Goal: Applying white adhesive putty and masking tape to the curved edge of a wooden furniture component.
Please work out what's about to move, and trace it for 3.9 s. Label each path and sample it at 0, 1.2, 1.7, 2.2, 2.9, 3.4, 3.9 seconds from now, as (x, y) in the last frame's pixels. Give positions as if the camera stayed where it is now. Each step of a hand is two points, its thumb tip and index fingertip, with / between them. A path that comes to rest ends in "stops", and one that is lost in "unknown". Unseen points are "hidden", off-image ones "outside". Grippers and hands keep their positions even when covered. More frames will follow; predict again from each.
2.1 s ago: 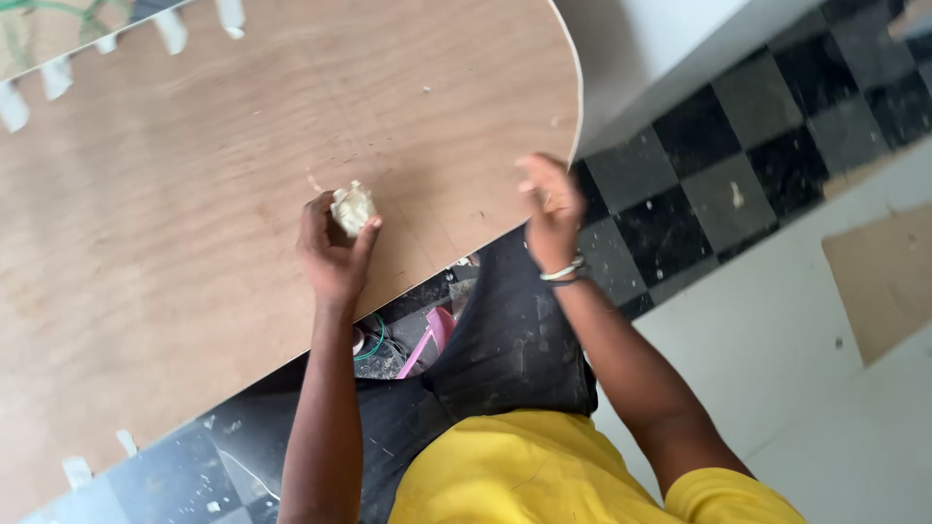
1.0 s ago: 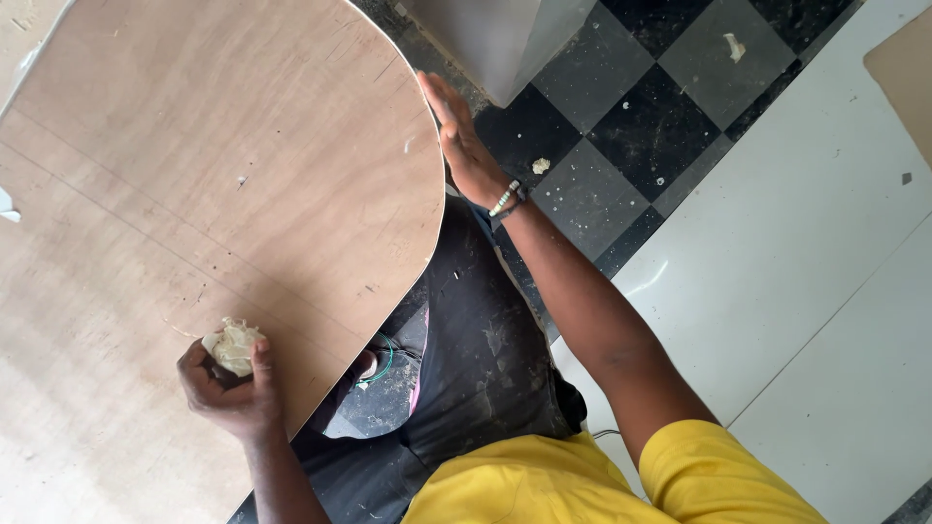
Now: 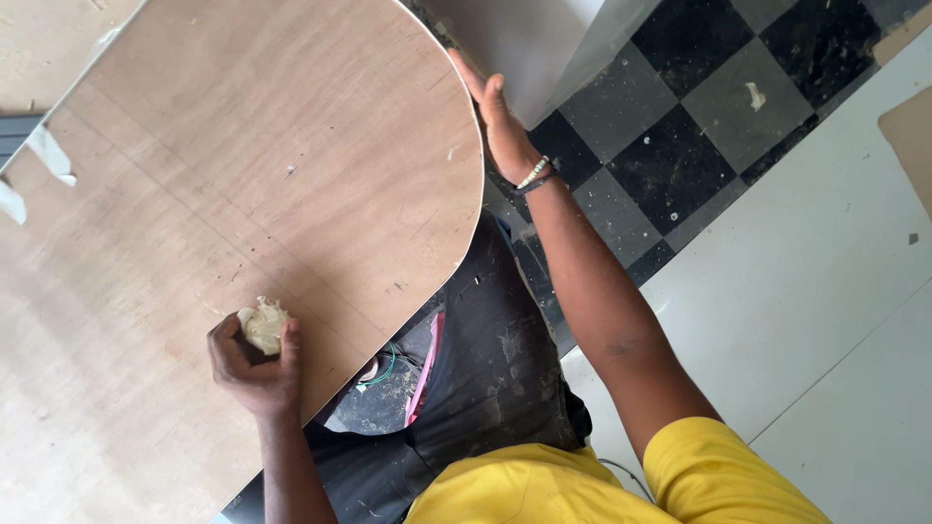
crumpled masking tape ball: (264, 326) (258, 293) (260, 294) (257, 291) (266, 336) (214, 208) (153, 107)
left hand: (296, 320)/(246, 321) (293, 288)/(239, 281) (292, 288)/(238, 282) (287, 285)/(233, 280) (230, 331)/(261, 298) (219, 290)/(228, 275) (104, 177)/(65, 160)
right hand: (500, 86)/(454, 48) (515, 180)/(496, 123) (483, 243)/(487, 180) (435, 290)/(448, 231) (279, 369)/(229, 335) (183, 212)/(194, 188) (111, 71)/(135, 87)

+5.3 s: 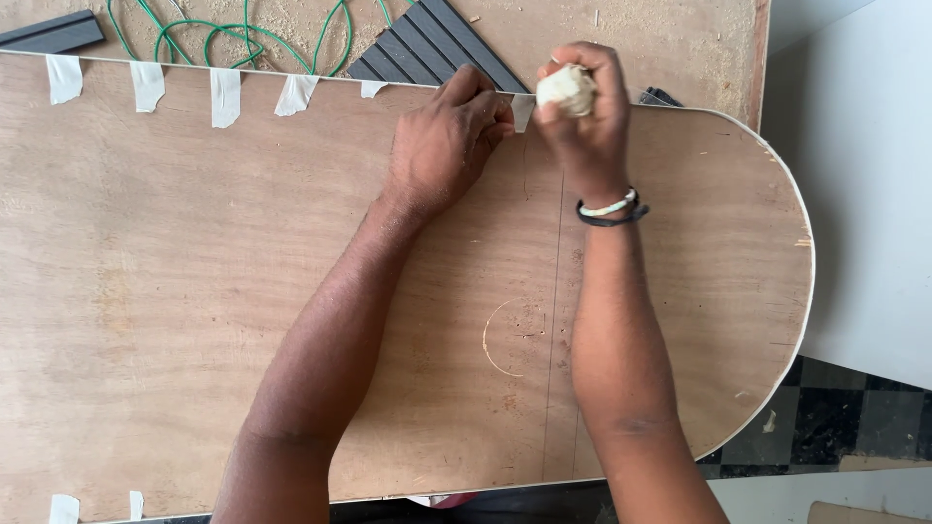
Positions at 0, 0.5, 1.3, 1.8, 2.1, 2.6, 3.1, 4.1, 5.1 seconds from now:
crumpled masking tape ball: (566, 92) (556, 87) (528, 47) (524, 53) (529, 51) (523, 55) (554, 10) (581, 37) (578, 39)
masking tape strip: (521, 111) (514, 92) (489, 85) (510, 88) (518, 88) (519, 58) (520, 27) (542, 75) (541, 78)
masking tape strip: (440, 84) (440, 84) (440, 84) (440, 84) (440, 84) (440, 84) (440, 84) (439, 127) (450, 125)
left hand: (508, 127)/(499, 110) (500, 88)/(488, 76) (502, 99)/(478, 72) (501, 99)/(479, 79) (502, 98)/(481, 81) (502, 97)/(482, 85) (476, 79)/(455, 54) (445, 166)/(434, 121) (439, 157)/(438, 143)
right hand: (565, 97)/(559, 65) (532, 89)/(566, 39) (501, 67)/(528, 24) (503, 54)/(509, 45) (500, 57)/(504, 40) (496, 71)/(511, 46) outside (636, 25)/outside (631, 19)/outside

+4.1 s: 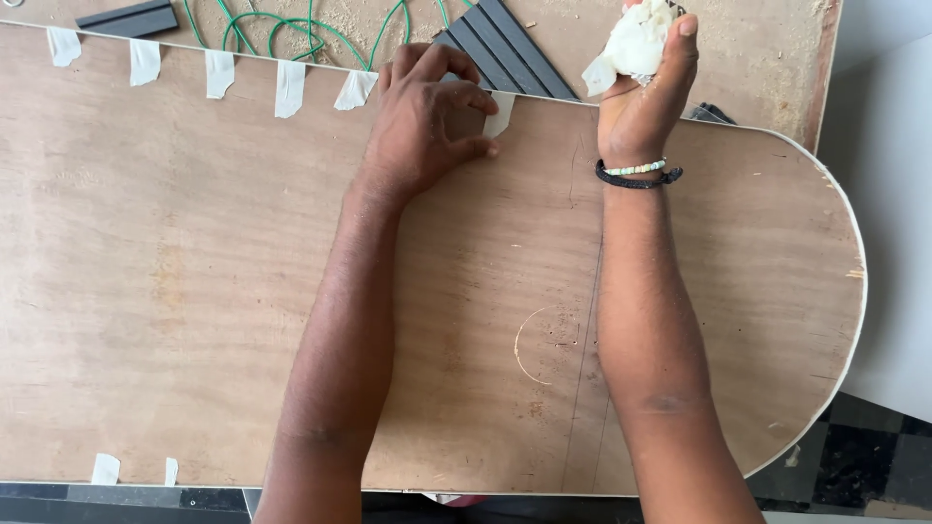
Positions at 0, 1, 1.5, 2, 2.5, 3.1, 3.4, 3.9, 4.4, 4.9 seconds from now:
crumpled masking tape ball: (641, 41) (637, 42) (613, 51) (596, 34) (524, 98) (525, 75) (525, 62) (525, 78) (518, 73) (518, 49)
masking tape strip: (599, 74) (597, 77) (571, 90) (548, 55) hidden hidden hidden hidden hidden hidden
masking tape strip: (499, 114) (507, 114) (507, 110) (504, 81) (502, 77) (499, 72) (498, 70) (493, 65) (493, 64) (484, 68)
left hand: (494, 154)/(491, 109) (489, 144)/(490, 131) (495, 103)/(485, 97) (520, 102)/(491, 63) (493, 75)/(486, 73) (523, 94)/(489, 71) (509, 69)/(490, 62) (503, 65)/(486, 54) (489, 65)/(476, 59) (492, 61)/(476, 56)
right hand: (699, 33)/outside (694, 27)/(645, 3) (652, 38)/(619, 12) (605, 44)/outside (523, 70)/(505, 56) (545, 48)/(528, 40) (528, 58)/(527, 38) (495, 50)/(512, 69) (495, 37)/(521, 65) (503, 58)/(516, 47)

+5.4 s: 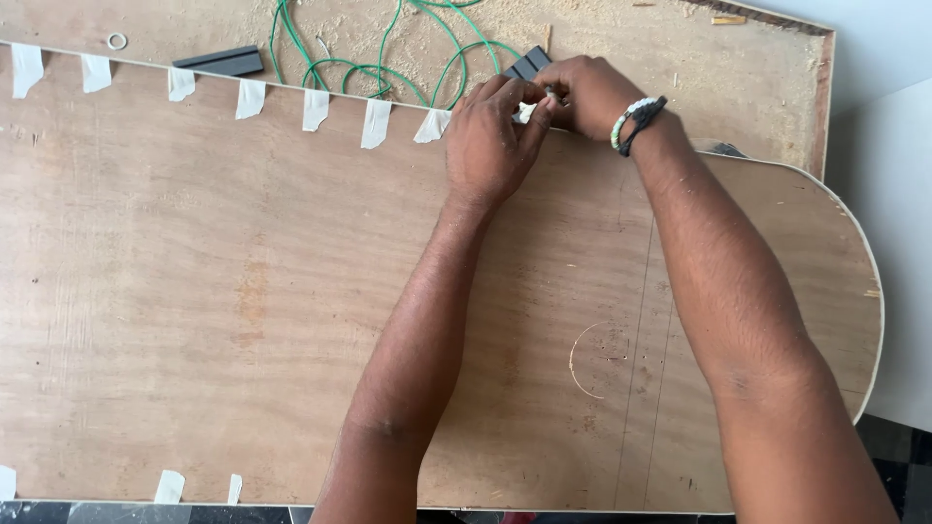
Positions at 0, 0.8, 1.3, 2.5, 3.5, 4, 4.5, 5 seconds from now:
crumpled masking tape ball: (588, 179) (641, 342) (633, 425) (574, 509) (565, 495) (563, 481) stops
narrow masking tape strip: (234, 489) (234, 489) (234, 489) (234, 489) (343, 428) (337, 471) (331, 496) outside
left hand: (551, 104)/(537, 96) (523, 104)/(518, 109) outside outside (379, 504)/(333, 491) outside/(328, 519) (334, 507)/(316, 504) outside
right hand: (542, 108)/(533, 91) (654, 352)/(655, 325) (670, 427)/(634, 401) (575, 493)/(556, 485) (563, 479)/(544, 471) (562, 463)/(544, 458) stops

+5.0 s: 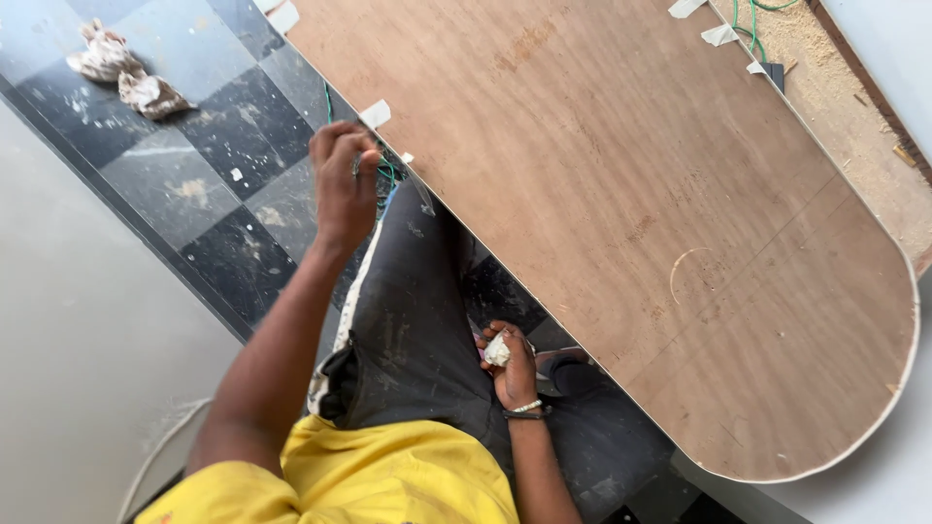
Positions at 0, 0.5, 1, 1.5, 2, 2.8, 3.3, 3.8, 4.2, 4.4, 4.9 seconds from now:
crumpled masking tape ball: (497, 351) (500, 351) (501, 352) (448, 317) (460, 334) (480, 322) (479, 320) (432, 300) (365, 302) (372, 297) (394, 298)
narrow masking tape strip: (406, 157) (396, 171) (385, 182) (444, 290) hidden hidden hidden hidden hidden hidden hidden
wide masking tape strip: (376, 114) (376, 114) (376, 114) (376, 114) (376, 114) (380, 113) (391, 112) (386, 111) (389, 133) (385, 134) (375, 138)
left hand: (377, 149)/(374, 155) (395, 163)/(391, 158) (379, 181)/(392, 195) (446, 290)/(432, 290) (446, 273)/(448, 275) (380, 117)/(378, 98) (385, 111)/(382, 112) (379, 96)/(375, 106) (384, 119)/(375, 123) (381, 114)/(371, 121) (341, 150)/(355, 170)
right hand: (509, 335)/(497, 325) (509, 335)/(497, 326) (511, 338)/(499, 329) (439, 316)/(438, 276) (483, 318)/(466, 281) (485, 297)/(478, 295) (485, 294)/(477, 293) (444, 273)/(429, 269) (336, 305)/(339, 293) (346, 295)/(344, 282) (385, 286)/(377, 275)

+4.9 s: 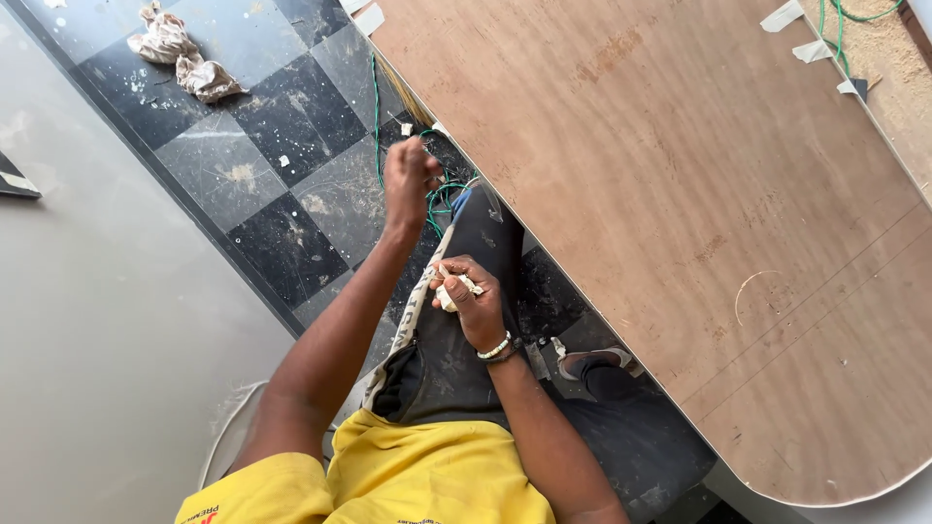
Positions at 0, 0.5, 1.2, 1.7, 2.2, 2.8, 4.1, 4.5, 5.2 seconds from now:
crumpled masking tape ball: (454, 291) (463, 282) (461, 282) (466, 275) (558, 351) (603, 375) (657, 412) (689, 427) (677, 408)
rounded plywood panel: (663, 131) (663, 131) (663, 131) (663, 131) (663, 131) (663, 131) (676, 153) (689, 164) (683, 163)
wide masking tape strip: (440, 128) (431, 117) (439, 140) (413, 236) (535, 282) hidden hidden hidden hidden
left hand: (406, 140)/(417, 161) (429, 127)/(418, 123) (435, 132)/(435, 143) (420, 244)/(413, 246) (533, 293)/(531, 298) (597, 351)/(608, 341) (561, 213)/(552, 211) (574, 232)/(564, 238) (571, 237)/(561, 238)
right hand: (448, 278)/(437, 267) (465, 269)/(447, 257) (470, 267)/(452, 254) (476, 267)/(458, 248) (558, 349)/(568, 295) (630, 358)/(606, 360) (694, 400)/(660, 390) (723, 418)/(694, 400) (715, 401)/(685, 400)

